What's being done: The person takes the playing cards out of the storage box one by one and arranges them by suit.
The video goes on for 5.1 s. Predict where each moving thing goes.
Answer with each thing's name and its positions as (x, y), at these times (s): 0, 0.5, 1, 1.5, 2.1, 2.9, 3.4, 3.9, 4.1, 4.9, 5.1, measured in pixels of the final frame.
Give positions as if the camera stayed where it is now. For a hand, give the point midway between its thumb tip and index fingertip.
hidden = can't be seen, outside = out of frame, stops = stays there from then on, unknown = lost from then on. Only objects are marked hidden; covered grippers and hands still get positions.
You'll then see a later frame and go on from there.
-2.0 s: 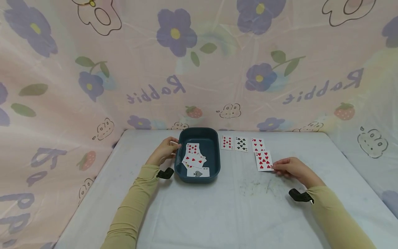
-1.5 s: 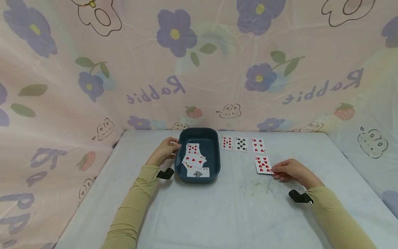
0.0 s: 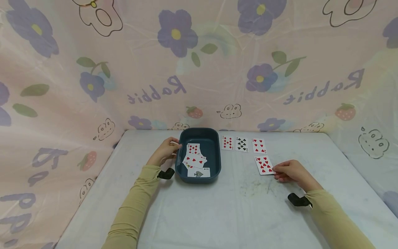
three of hearts playing card: (195, 161) (195, 161) (195, 161) (195, 161) (195, 161) (195, 161) (193, 161) (193, 160) (193, 159) (215, 143) (226, 145)
right hand: (276, 171) (276, 172) (276, 173) (276, 171) (233, 144) (198, 149) (197, 151) (198, 156) (198, 155) (221, 147) (233, 150)

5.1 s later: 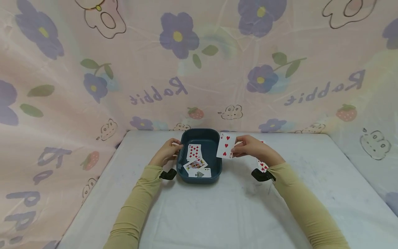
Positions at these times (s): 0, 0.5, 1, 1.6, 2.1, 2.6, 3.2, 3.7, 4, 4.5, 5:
three of hearts playing card: (226, 146) (255, 162) (270, 186) stops
right hand: (234, 151) (265, 164) (282, 187) (283, 193) (283, 194) (283, 195) (283, 185) (240, 151) (214, 146) (200, 151) (199, 151)

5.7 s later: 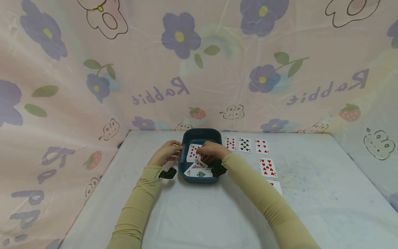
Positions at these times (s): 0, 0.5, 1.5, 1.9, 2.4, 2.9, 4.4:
diamonds face card: (197, 166) (196, 166) (200, 146) (216, 138) (234, 150) (232, 160) (231, 162)
right hand: (200, 156) (198, 159) (210, 146) (226, 143) (243, 155) (242, 164) (242, 164)

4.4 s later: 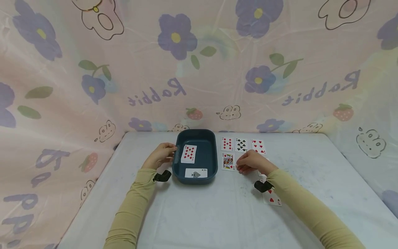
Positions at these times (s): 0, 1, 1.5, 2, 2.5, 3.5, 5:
ten of diamonds playing card: (189, 154) (189, 154) (189, 154) (186, 154) (186, 152) (187, 149) (232, 165)
right hand: (239, 164) (197, 144) (198, 146) (197, 146) (196, 147) (194, 155) (242, 172)

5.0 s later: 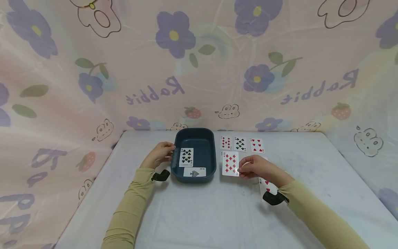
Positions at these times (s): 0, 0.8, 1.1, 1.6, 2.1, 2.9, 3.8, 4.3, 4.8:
ten of diamonds playing card: (230, 164) (228, 186) stops
right hand: (241, 171) (238, 192) (237, 193) (236, 193) (234, 177) (195, 146) (193, 149) (190, 150) (188, 156)

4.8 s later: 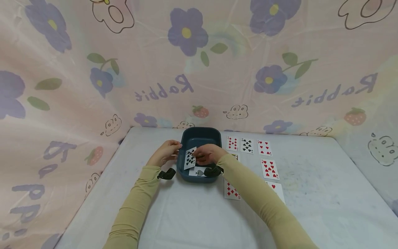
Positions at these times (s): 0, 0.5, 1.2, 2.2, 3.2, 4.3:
ten of clubs playing card: (190, 158) (193, 149) (213, 139) (251, 164) (250, 165) hidden
right hand: (194, 155) (199, 151) (222, 139) (260, 162) (261, 164) (207, 141)

